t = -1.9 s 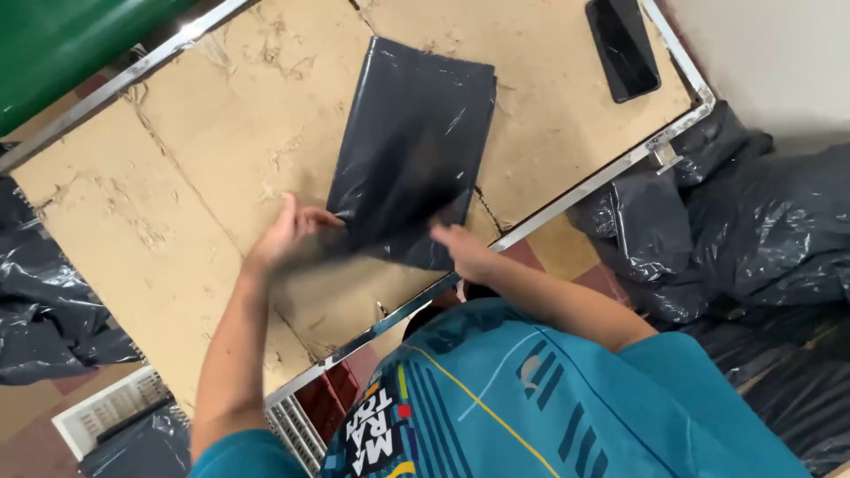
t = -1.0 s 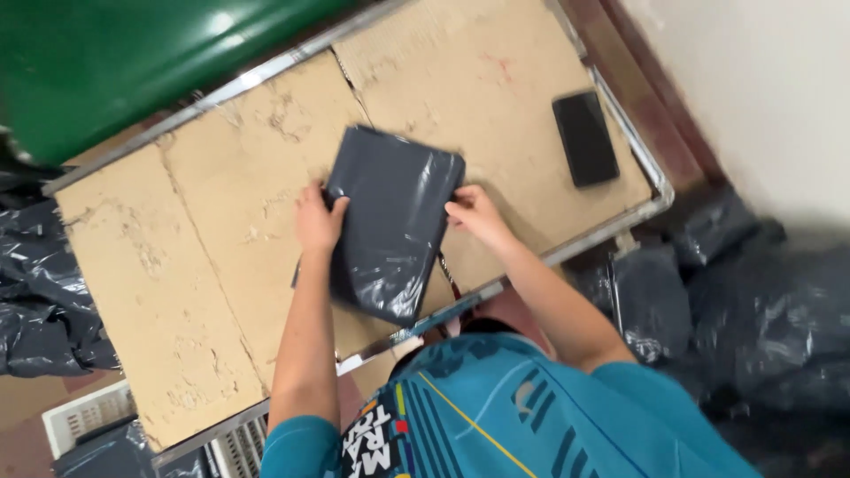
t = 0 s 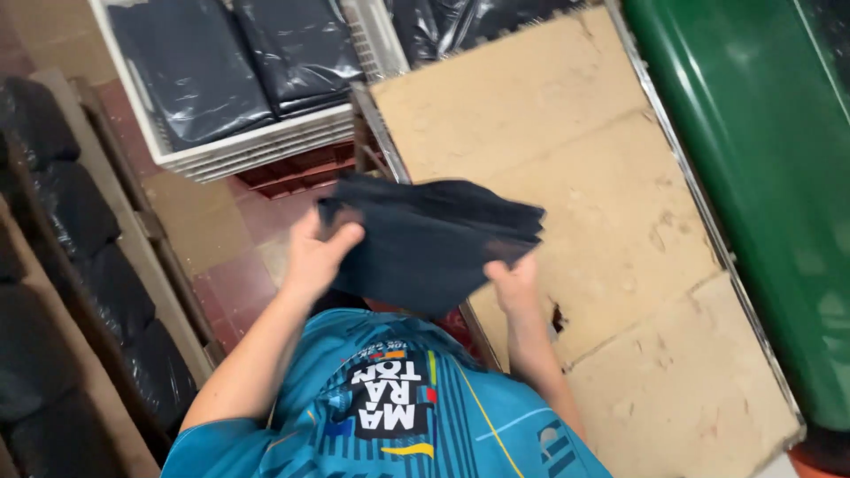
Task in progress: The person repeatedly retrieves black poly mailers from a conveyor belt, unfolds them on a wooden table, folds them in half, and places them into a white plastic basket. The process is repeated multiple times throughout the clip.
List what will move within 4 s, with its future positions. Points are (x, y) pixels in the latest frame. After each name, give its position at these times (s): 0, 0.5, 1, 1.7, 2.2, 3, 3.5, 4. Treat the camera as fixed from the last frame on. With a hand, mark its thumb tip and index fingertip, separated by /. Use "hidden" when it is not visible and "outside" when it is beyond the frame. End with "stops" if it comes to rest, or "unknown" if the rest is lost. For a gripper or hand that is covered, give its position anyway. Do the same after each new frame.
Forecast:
black plastic mailer bundle: (428, 246) outside (161, 30) (165, 31) (180, 18) stops
left hand: (359, 226)/(349, 212) outside (117, 23)/(113, 22) (209, 24)/(150, 3) (241, 50)/(230, 45) (461, 269)/(459, 264) (492, 250)/(490, 247) (546, 166)/(547, 161)
right hand: (486, 261)/(499, 237) (255, 84)/(264, 68) (242, 83)/(249, 77) (228, 128)/(216, 121) (325, 59)/(324, 55) (598, 344)/(629, 354) (599, 345)/(625, 353) (603, 311)/(627, 326)

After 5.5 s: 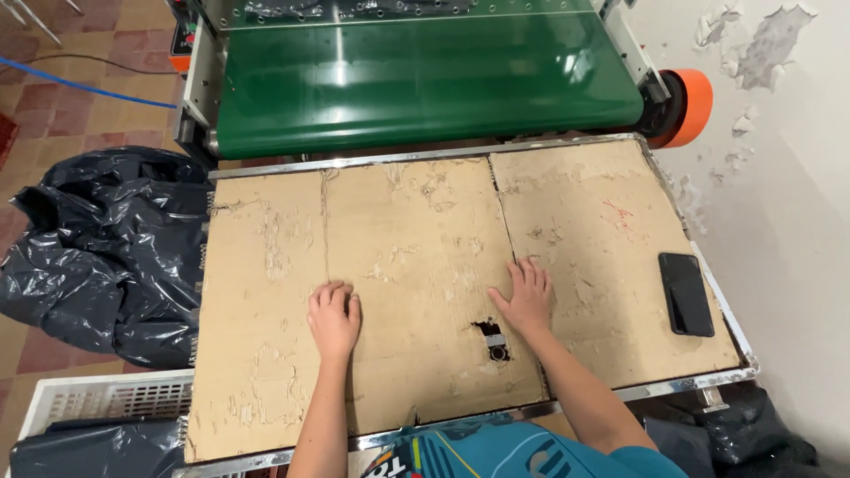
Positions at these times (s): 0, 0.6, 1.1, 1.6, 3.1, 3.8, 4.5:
black plastic mailer bundle: (352, 7) (352, 7) (352, 7) (368, 77) (410, 467) outside outside
left hand: (356, 299)/(352, 292) (356, 294)/(351, 291) (379, 174)/(378, 180) (357, 139)/(365, 150) (263, 474)/outside outside outside
right hand: (489, 288)/(509, 264) (492, 285)/(509, 264) (493, 286)/(511, 263) (496, 284)/(513, 262) (590, 404)/(587, 408) (587, 419)/(590, 406) (574, 412)/(584, 418)

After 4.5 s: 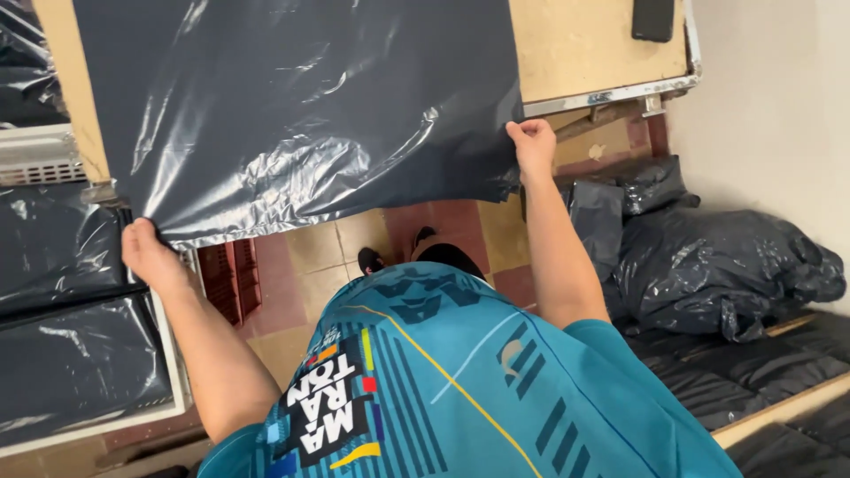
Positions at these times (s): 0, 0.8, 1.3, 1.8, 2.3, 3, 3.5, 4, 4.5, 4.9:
black plastic mailer bundle: (305, 100) (302, 97) (313, 107) (333, 129) outside outside outside outside outside outside
left hand: (141, 220)/(147, 241) (146, 209)/(144, 213) (127, 228)/(119, 219) unknown
right hand: (509, 122)/(518, 127) (511, 150)/(520, 150) (559, 129)/(561, 112) outside/(764, 4) outside outside (426, 46)/(424, 22) outside outside outside

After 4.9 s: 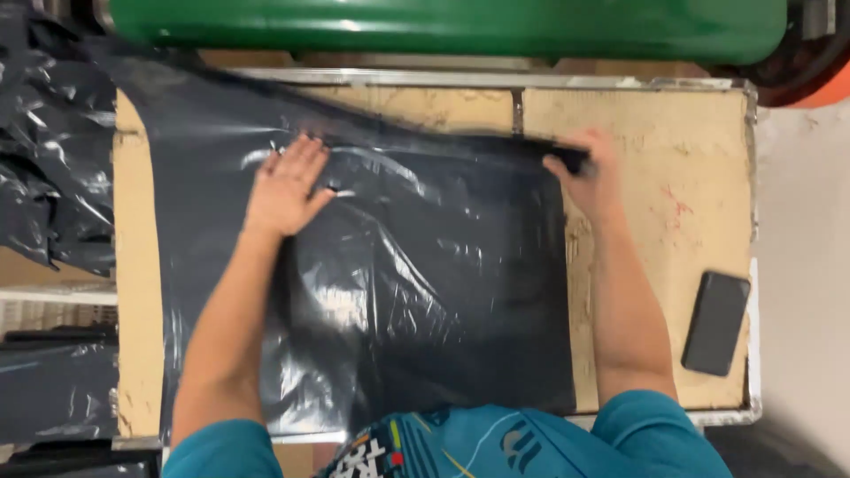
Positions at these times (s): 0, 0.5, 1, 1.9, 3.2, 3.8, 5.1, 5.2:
black plastic mailer bundle: (365, 266) (353, 290) (353, 293) (369, 322) (375, 299) (378, 297) (469, 330) (465, 329)
left hand: (333, 193)/(325, 155) (201, 240)/(180, 197) (334, 205)/(318, 161) (134, 316)/(128, 315) (385, 297)/(373, 253) (274, 381)/(274, 368) (419, 299)/(399, 281) (451, 286)/(427, 256)
right hand: (546, 161)/(557, 141) (547, 229)/(534, 222) (396, 216)/(403, 169) (593, 291)/(589, 300) (386, 281)/(398, 242) (348, 390)/(339, 350) (504, 423)/(495, 411) (518, 418)/(510, 402)

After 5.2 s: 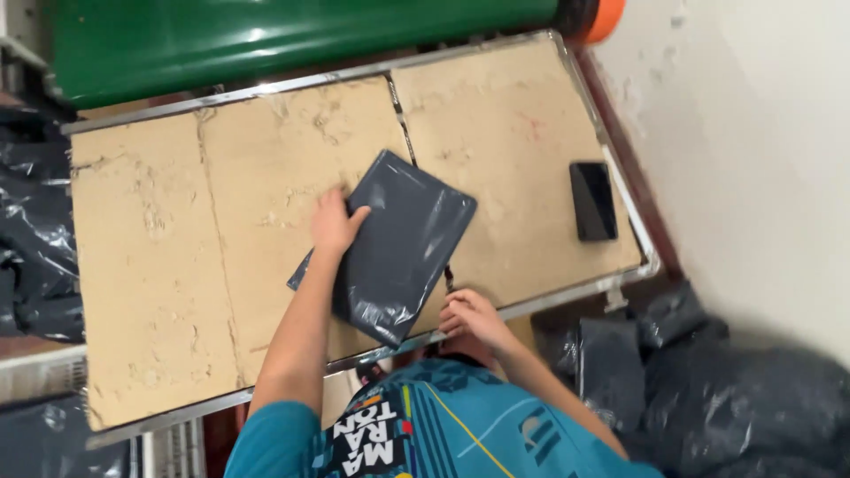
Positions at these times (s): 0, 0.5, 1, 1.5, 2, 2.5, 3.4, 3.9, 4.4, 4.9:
black plastic mailer bundle: (392, 248) (382, 290) outside outside (1, 477) (28, 463) (31, 441) stops
left hand: (365, 208)/(342, 192) (327, 339)/(313, 328) outside outside outside (12, 475)/outside outside (201, 291)/(181, 274) (237, 282)/(221, 266) (233, 284)/(216, 267)
right hand: (451, 302)/(445, 298) (430, 247)/(430, 220) outside/(139, 448) outside (43, 447)/(18, 427) outside/(27, 459) (128, 375)/(115, 350) (395, 230)/(414, 201) (417, 216)/(434, 195) (418, 215)/(436, 191)

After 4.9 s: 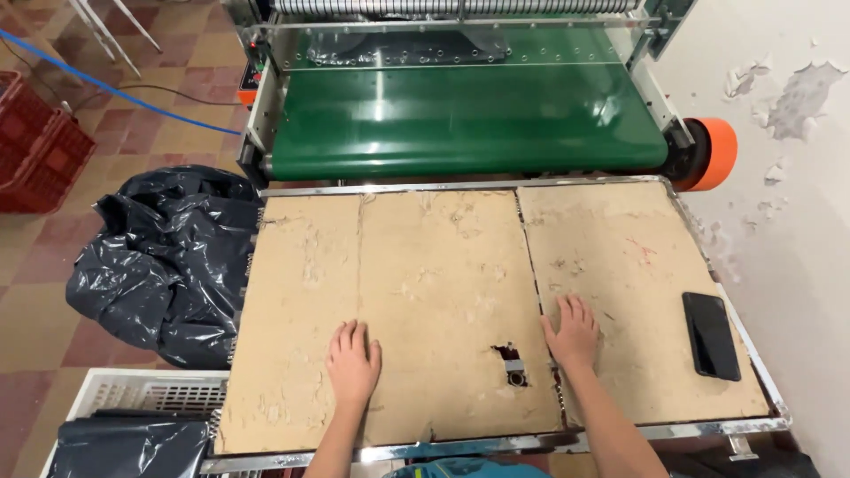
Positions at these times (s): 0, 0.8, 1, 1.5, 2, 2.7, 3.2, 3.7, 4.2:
black plastic mailer bundle: (405, 44) (405, 44) (405, 44) (405, 44) (410, 127) (433, 226) (426, 345) (426, 362) (415, 357)
left hand: (374, 344)/(364, 325) (372, 345)/(360, 325) (371, 345)/(360, 325) (401, 247)/(397, 242) (395, 177)/(401, 178) (395, 297)/(407, 293) outside (283, 454)/(277, 465) (273, 457)/(264, 461)
right hand: (543, 316)/(560, 298) (541, 316)/(558, 298) (541, 315)/(559, 298) (541, 319)/(559, 301) (545, 323)/(564, 307) (594, 314)/(563, 300) (602, 424)/(609, 397) (592, 427)/(598, 424) (592, 453)/(596, 454)

